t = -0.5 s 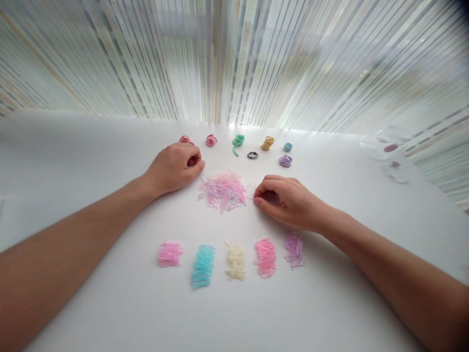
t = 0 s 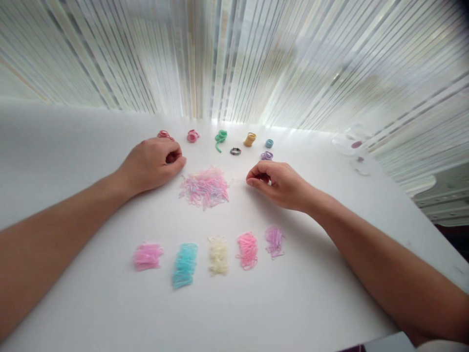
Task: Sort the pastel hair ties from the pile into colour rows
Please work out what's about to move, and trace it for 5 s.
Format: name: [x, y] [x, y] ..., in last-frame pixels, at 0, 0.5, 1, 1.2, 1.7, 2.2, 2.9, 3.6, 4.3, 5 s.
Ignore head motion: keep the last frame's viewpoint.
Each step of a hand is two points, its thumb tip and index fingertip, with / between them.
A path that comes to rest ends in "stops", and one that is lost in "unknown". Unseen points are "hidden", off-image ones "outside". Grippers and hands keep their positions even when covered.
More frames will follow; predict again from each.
light pink hair tie: [242, 181] [222, 206] [159, 258] [147, 269] [145, 273] [146, 278] [148, 275] hidden hidden hidden
left hand: [181, 160]/[172, 164] [181, 161]/[180, 167] [184, 161]/[184, 167] [184, 162]/[185, 166] [185, 162]/[186, 166] [184, 162]/[186, 166] [184, 162]/[186, 165] [184, 161]/[185, 166] [181, 161]/[172, 166] [181, 161]/[172, 166]
right hand: [249, 181]/[249, 186] [230, 204]/[236, 213] [177, 249]/[176, 266] [163, 259]/[165, 275] [163, 262]/[166, 281] [166, 265]/[173, 286] [157, 287]/[163, 304] [225, 206]/[226, 211] [238, 180]/[234, 176] [235, 184]/[232, 185]

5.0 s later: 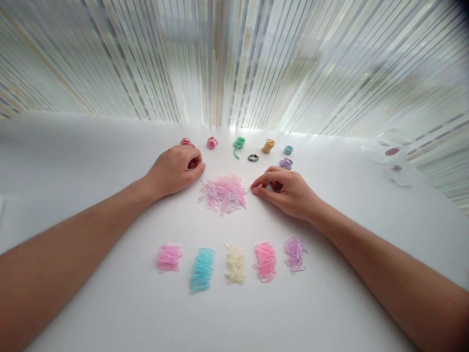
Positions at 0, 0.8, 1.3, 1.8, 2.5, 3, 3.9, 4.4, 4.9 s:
cream hair tie: [248, 191] [251, 199] [250, 200] [252, 201] [250, 200] [251, 199] [237, 260] [235, 268] hidden
right hand: [253, 190]/[249, 190] [254, 196]/[260, 200] [256, 197]/[258, 201] [259, 201]/[257, 198] [256, 199]/[258, 201] [255, 199]/[259, 200] [248, 255]/[250, 269] [251, 261]/[249, 277] [259, 203]/[265, 207]

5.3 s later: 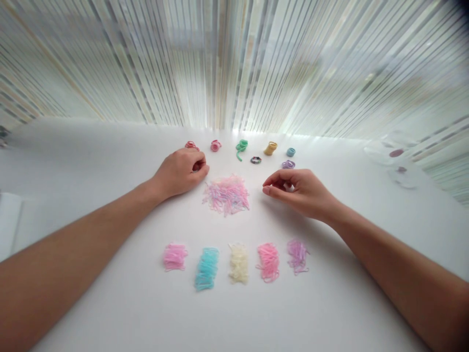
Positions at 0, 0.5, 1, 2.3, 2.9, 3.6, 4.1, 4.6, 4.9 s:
purple hair tie: [245, 206] [246, 209] [245, 208] [256, 215] [262, 217] [301, 246] [302, 261] [303, 271] [303, 271]
right hand: [263, 189]/[264, 192] [253, 211]/[253, 213] [254, 209]/[251, 212] [270, 216]/[268, 218] [277, 217]/[272, 222] [320, 248]/[317, 251] [321, 258]/[321, 266] [323, 258]/[324, 267] [302, 237]/[306, 238]

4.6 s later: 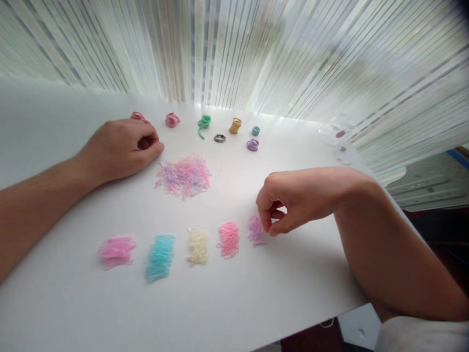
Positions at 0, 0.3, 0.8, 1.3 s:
right hand: [276, 230]/[277, 238] [258, 213]/[263, 214] [226, 176]/[227, 177] [223, 177]/[224, 180]

